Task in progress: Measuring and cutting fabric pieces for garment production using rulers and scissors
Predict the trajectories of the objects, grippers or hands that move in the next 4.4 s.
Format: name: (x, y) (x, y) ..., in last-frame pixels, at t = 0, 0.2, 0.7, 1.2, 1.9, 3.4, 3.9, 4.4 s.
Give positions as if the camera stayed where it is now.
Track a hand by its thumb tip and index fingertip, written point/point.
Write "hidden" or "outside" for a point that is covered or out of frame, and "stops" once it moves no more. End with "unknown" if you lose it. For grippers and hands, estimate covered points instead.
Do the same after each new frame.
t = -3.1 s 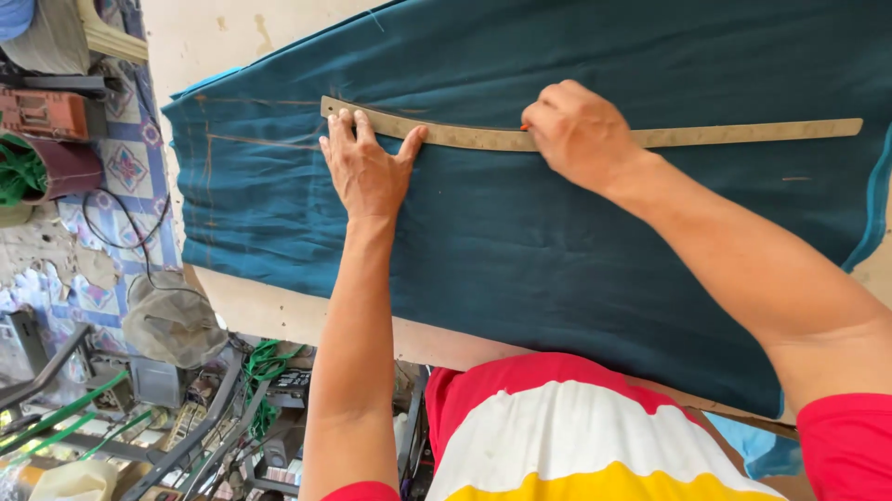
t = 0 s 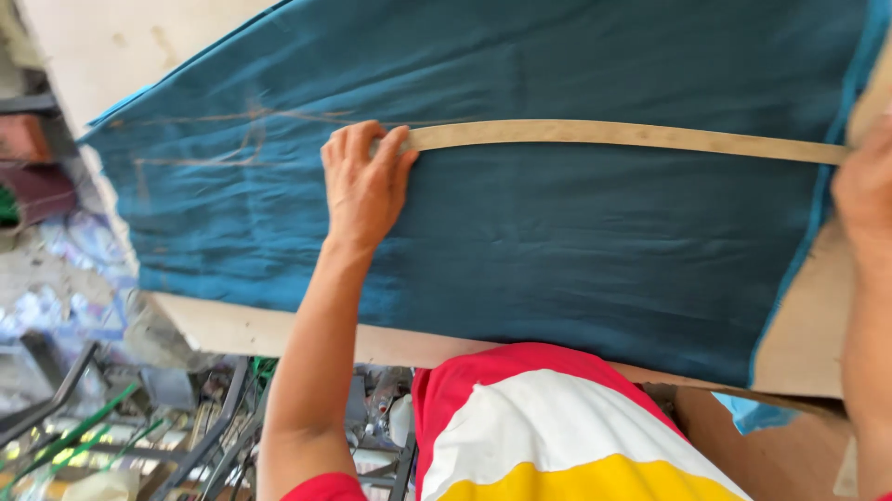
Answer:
curved wooden ruler: (613, 134) (618, 133) (621, 132) (559, 132) (559, 132) hidden hidden hidden
orange tailor's chalk: hidden hidden outside (742, 74) hidden hidden hidden hidden
left hand: (411, 148)/(404, 134) (415, 146)/(408, 133) (410, 145)/(406, 129) (541, 193)/(523, 162) (606, 214)/(567, 153) (221, 294)/(193, 290) (247, 278)/(192, 283) (206, 317)/(166, 311)

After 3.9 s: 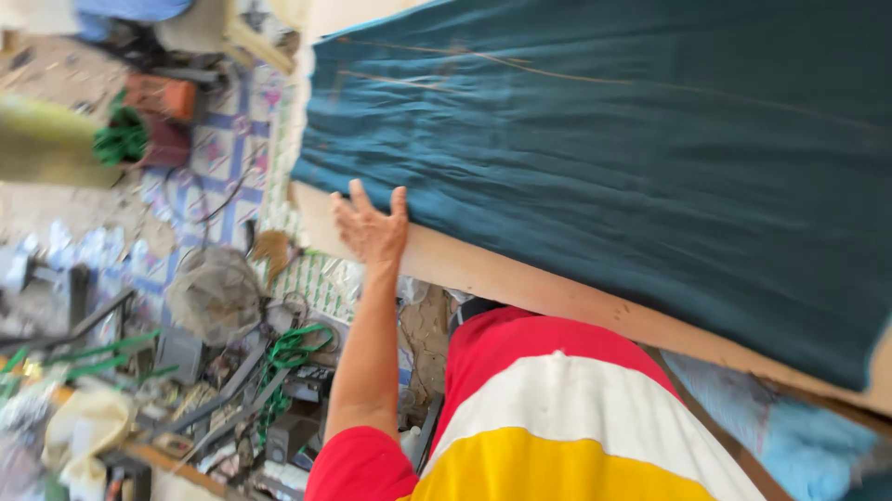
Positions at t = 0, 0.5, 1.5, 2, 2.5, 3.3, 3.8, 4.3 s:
orange tailor's chalk: hidden hidden (659, 377) (616, 367) (568, 313) hidden hidden hidden
wooden drawer: hidden hidden hidden hidden (523, 299) (494, 327) (540, 324) (540, 324)
left hand: (402, 191)/(354, 183) (364, 207)/(334, 192) (496, 296)/(506, 276) (550, 322)/(549, 309) (509, 372)/(521, 371) (508, 354)/(515, 342) (461, 338)/(463, 333) (279, 147)/(291, 127)

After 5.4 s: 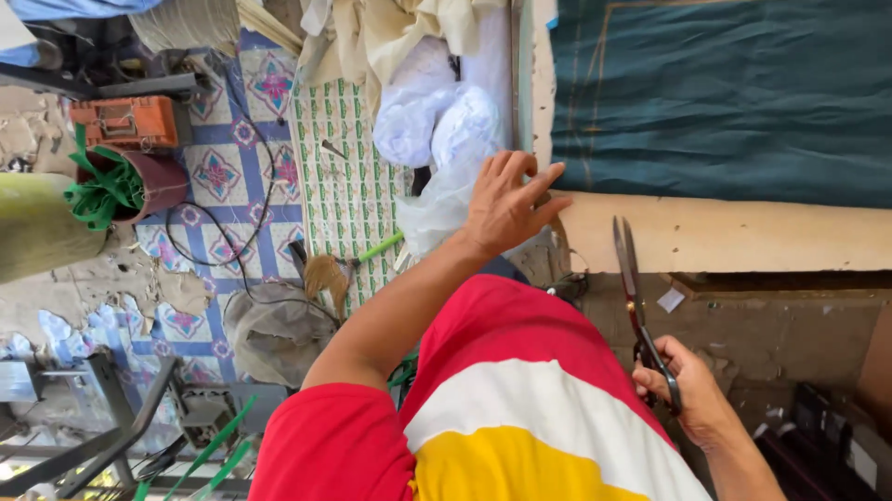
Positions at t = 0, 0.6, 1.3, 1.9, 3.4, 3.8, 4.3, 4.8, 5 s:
large black tailor's scissors: (634, 309) (597, 266) (596, 258) (599, 242) (647, 202) (657, 190) (586, 246) (539, 208) (540, 206)
left hand: (571, 198)/(560, 171) (578, 185)/(585, 183) (577, 178)/(580, 183) (580, 180)/(582, 186) (579, 180)/(584, 183) (581, 181)/(584, 183) (540, 146)/(565, 107) (548, 127)/(560, 113) (550, 129)/(557, 123)
right hand: (634, 372)/(644, 367) (575, 312)/(586, 310) (577, 301)/(583, 319) (581, 288)/(588, 303) (666, 260)/(701, 259) (679, 247)/(720, 241) (578, 291)/(586, 306) (504, 238)/(505, 256) (504, 239)/(507, 259)

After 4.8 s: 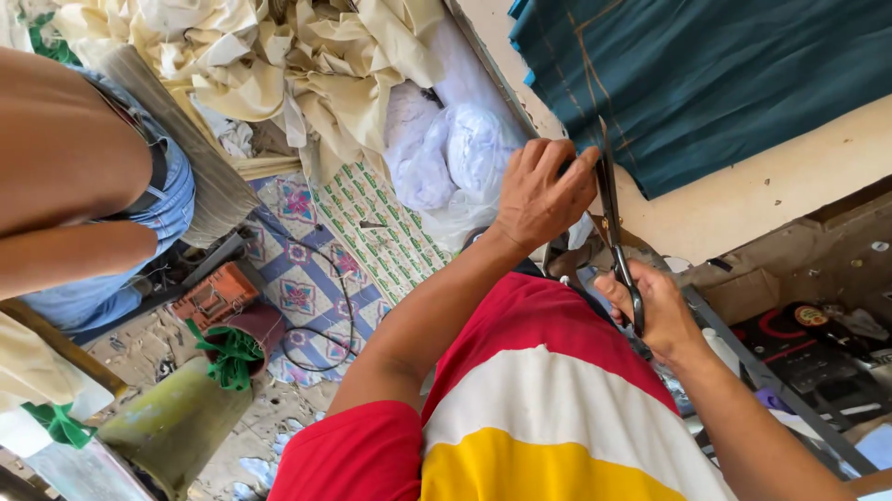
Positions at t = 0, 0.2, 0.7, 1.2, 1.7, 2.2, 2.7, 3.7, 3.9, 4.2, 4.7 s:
large black tailor's scissors: (615, 231) (615, 230) (617, 228) (615, 194) (610, 177) (605, 148) (600, 125) (594, 101) (600, 173) (586, 324) (551, 420)
teal fabric strip: (555, 95) (557, 98) (562, 94) (561, 91) (560, 97) (558, 96) (556, 95) (541, 80) (514, 33) outside outside
left hand: (587, 169)/(593, 152) (591, 170)/(595, 161) (590, 156)/(592, 158) (589, 159)/(592, 158) (588, 161)/(590, 159) (587, 161)/(587, 158) (592, 170)/(587, 157) (558, 139)/(562, 130) outside outside (354, 221)/(371, 214)
right hand: (597, 280)/(606, 291) (599, 282)/(610, 294) (603, 283)/(615, 295) (599, 255)/(613, 267) (593, 238)/(608, 252) (588, 207)/(608, 222) (586, 180)/(611, 199) (576, 170)/(585, 184) (580, 226)/(597, 251) (562, 366)/(560, 373) (528, 443)/(517, 428)

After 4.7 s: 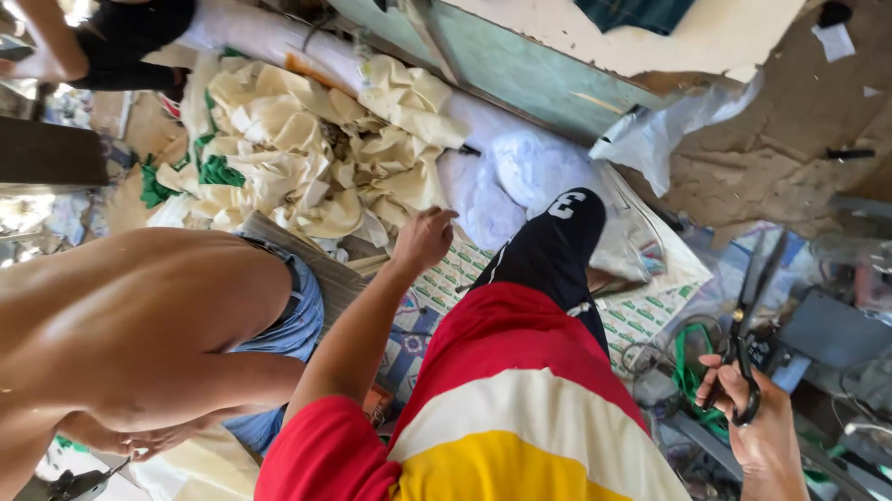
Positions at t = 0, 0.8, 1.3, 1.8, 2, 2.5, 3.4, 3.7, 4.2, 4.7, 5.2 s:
large black tailor's scissors: (739, 327) (541, 127) (493, 30) (481, 13) outside outside outside outside outside outside outside
left hand: (445, 220)/(456, 212) (508, 1)/outside outside outside outside outside outside outside outside outside outside
right hand: (727, 362)/(705, 361) (523, 172)/(524, 184) (450, 49)/(447, 76) (443, 25)/(434, 65) (456, 10)/(448, 48) (456, 16)/(457, 54) outside/(468, 27) outside/(475, 26) outside/(493, 2) outside outside

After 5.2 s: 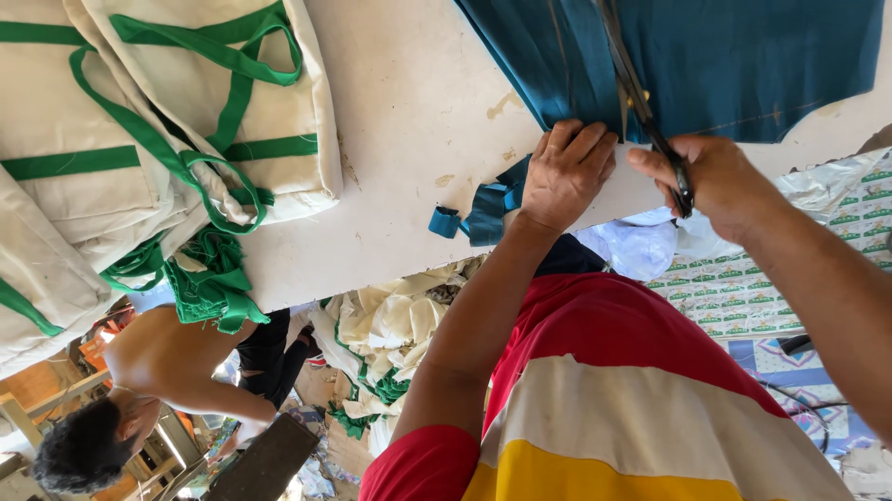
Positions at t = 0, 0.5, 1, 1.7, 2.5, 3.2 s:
large black tailor's scissors: (637, 97) (661, 212) (655, 211) (650, 213) (648, 151) (650, 116)
left hand: (612, 146)/(612, 134) (609, 142)/(607, 138) (623, 139)/(632, 119) (623, 132)/(631, 131) (623, 138)/(627, 133) (625, 140)/(625, 136)
right hand: (628, 157)/(654, 184) (659, 282)/(682, 305) (642, 267)/(655, 291) (635, 269)/(664, 301) (629, 209)/(659, 237) (633, 173)/(661, 201)

